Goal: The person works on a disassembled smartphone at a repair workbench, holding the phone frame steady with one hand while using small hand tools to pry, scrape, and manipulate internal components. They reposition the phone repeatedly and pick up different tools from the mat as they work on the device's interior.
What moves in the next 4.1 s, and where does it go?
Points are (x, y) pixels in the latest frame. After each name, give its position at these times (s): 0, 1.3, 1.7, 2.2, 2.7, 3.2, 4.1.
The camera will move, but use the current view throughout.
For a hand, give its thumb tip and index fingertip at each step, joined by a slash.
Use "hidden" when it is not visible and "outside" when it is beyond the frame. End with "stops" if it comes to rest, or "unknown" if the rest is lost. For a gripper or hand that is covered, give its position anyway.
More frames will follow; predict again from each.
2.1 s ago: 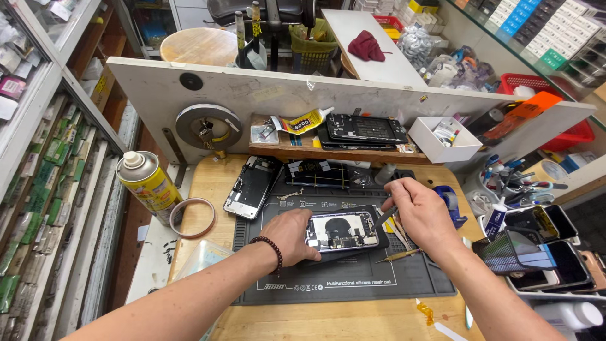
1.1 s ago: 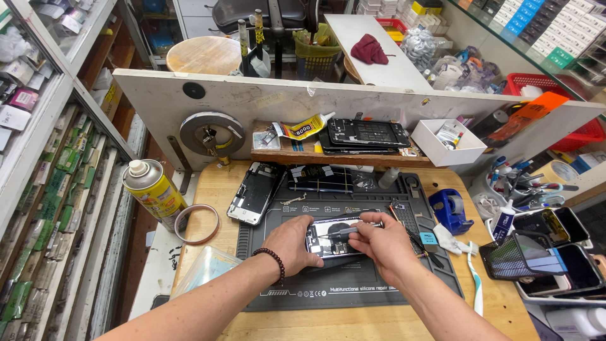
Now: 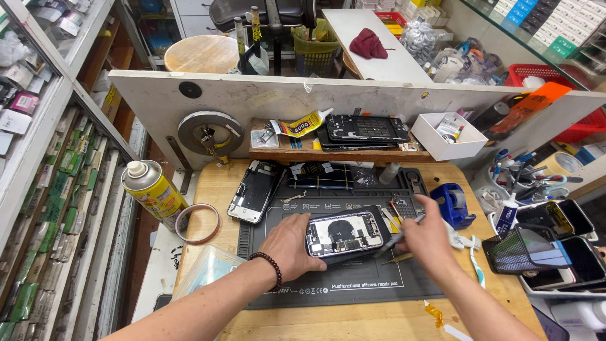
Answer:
left hand: (321, 269)/(306, 217) (319, 268)/(308, 228) (318, 267)/(305, 225) (318, 267)/(305, 222) (320, 268)/(306, 224) (325, 266)/(311, 228) (329, 266)/(314, 228)
right hand: (405, 222)/(416, 199) (407, 258)/(417, 272) (403, 259)/(416, 272) (402, 259)/(415, 271) (401, 252)/(409, 263) (399, 252)/(412, 258) (403, 249)/(408, 246)

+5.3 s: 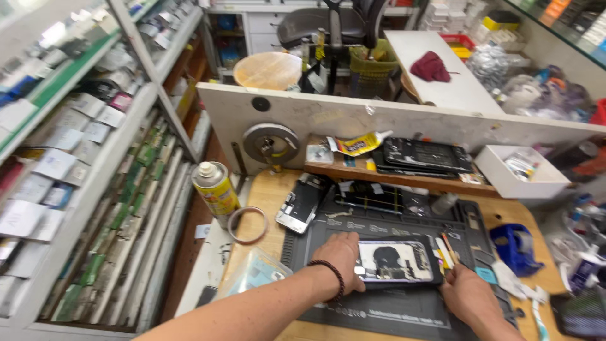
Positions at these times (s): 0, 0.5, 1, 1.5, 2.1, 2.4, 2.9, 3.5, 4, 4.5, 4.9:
opened smartphone frame: (393, 260) (391, 258) (390, 260) (384, 259) (383, 260) (382, 262) (383, 262) (382, 262) (382, 261) (381, 264) (395, 264)
left hand: (363, 291)/(352, 248) (361, 293)/(355, 238) (359, 292)/(354, 244) (359, 292)/(349, 231) (354, 290)/(347, 246) (354, 291)/(348, 247) (354, 291)/(347, 247) (355, 291)/(347, 246) (355, 291)/(347, 246) (355, 292)/(345, 249) (366, 293)/(356, 250)
right hand: (445, 284)/(450, 284) (437, 288)/(441, 285) (427, 297)/(434, 290) (419, 274)/(429, 262) (407, 282)/(424, 262) (407, 283)/(425, 265) (407, 282)/(426, 265) (407, 282)/(425, 265) (407, 282)/(425, 264) (408, 285)/(424, 267) (419, 283)/(433, 265)

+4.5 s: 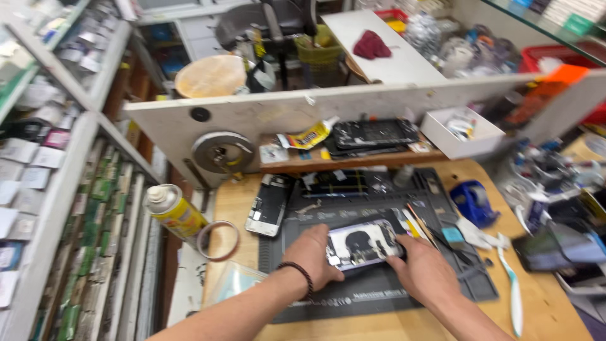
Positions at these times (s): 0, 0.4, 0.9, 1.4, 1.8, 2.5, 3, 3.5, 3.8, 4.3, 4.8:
opened smartphone frame: (361, 245) (375, 241) (375, 239) (368, 240) (369, 240) (371, 240) (373, 240) (366, 241) (361, 242) stops
gray precision screwdriver: (471, 271) (471, 271) (471, 271) (471, 271) (471, 271) (471, 271) (471, 271) (471, 271) (471, 271) (464, 260) (458, 253)
left hand: (340, 278)/(324, 239) (352, 276)/(335, 237) (355, 275)/(336, 239) (345, 283)/(332, 239) (343, 280)/(333, 238) (346, 280)/(335, 238) (347, 280)/(336, 238) (342, 279)/(331, 235) (340, 279)/(327, 235) (338, 274)/(325, 232) (338, 274)/(321, 231)
right hand: (389, 258)/(401, 238) (401, 254)/(411, 234) (402, 251)/(412, 239) (396, 250)/(406, 240) (397, 249)/(407, 238) (399, 251)/(409, 239) (402, 251)/(413, 239) (394, 251)/(405, 244) (391, 253)/(402, 246) (460, 255)/(486, 288) (463, 237)/(465, 249)

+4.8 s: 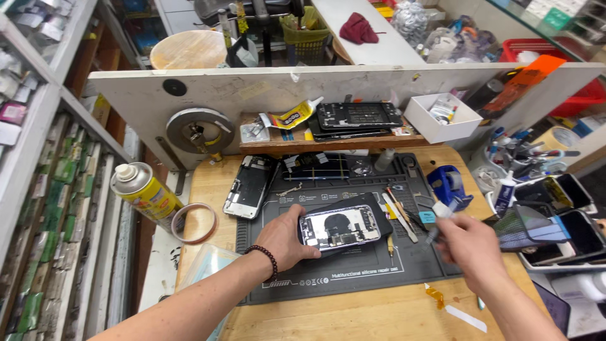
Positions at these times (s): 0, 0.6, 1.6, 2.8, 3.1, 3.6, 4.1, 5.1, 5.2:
gray precision screwdriver: (433, 235) (405, 199) (348, 198) (424, 226) (422, 229) (418, 237) stops
gold precision screwdriver: (390, 246) (390, 246) (390, 246) (390, 246) (391, 240) (415, 196) (411, 193) (333, 202) (333, 201)
right hand: (437, 222)/(439, 233) (409, 199)/(413, 196) (342, 199)/(350, 187) (422, 236)/(422, 206) (388, 244)/(395, 224) (409, 211)/(418, 201) (403, 201)/(415, 192) (331, 205)/(331, 191) (331, 205)/(331, 191)

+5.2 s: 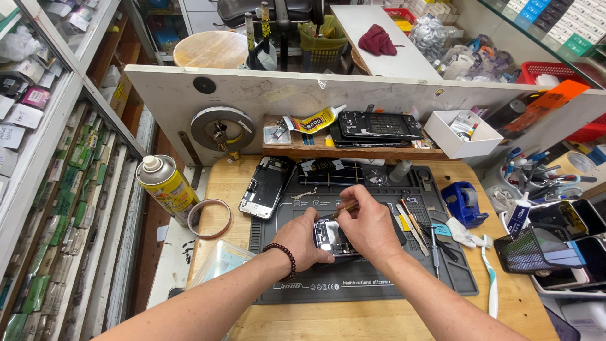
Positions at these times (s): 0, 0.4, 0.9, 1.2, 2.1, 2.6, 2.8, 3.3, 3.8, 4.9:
left hand: (332, 264)/(316, 220) (332, 264)/(316, 221) (331, 263)/(316, 225) (332, 262)/(316, 224) (298, 218)/(299, 213) (297, 218)/(298, 213) (297, 218)/(298, 214) (297, 219)/(293, 216) (297, 201)/(296, 200) (314, 227)/(312, 220)
right hand: (343, 212)/(344, 198) (343, 213)/(342, 198) (333, 208)/(339, 206) (327, 201)/(332, 198) (330, 206)/(333, 195) (329, 209)/(333, 203) (326, 208)/(332, 202) (327, 210)/(332, 202) (324, 210)/(330, 203) (339, 208)/(329, 197)

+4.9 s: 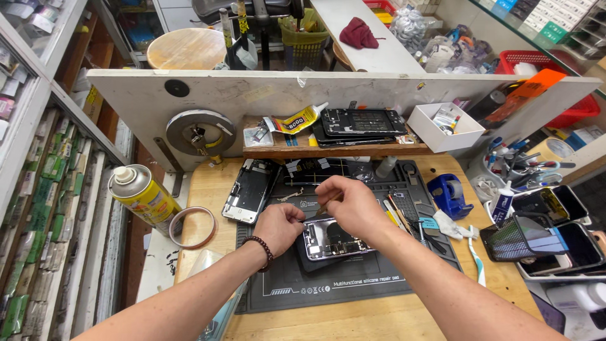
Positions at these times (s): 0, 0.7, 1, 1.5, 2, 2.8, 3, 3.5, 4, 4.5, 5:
left hand: (303, 227)/(301, 220) (285, 212)/(286, 211) (283, 210)/(285, 209) (278, 215)/(283, 213) (281, 215)/(282, 213) (284, 216)/(285, 206) (320, 251)/(297, 212) (322, 262)/(307, 216) (323, 261)/(308, 215) (322, 260)/(303, 215) (324, 260)/(301, 220)
right hand: (328, 207)/(316, 196) (325, 205)/(323, 194) (324, 206)/(323, 196) (322, 206)/(321, 197) (309, 206)/(312, 201) (320, 210)/(317, 205) (318, 207)/(320, 203) (308, 202)/(316, 199) (316, 202)/(316, 196) (311, 201)/(306, 198) (323, 205)/(312, 196)

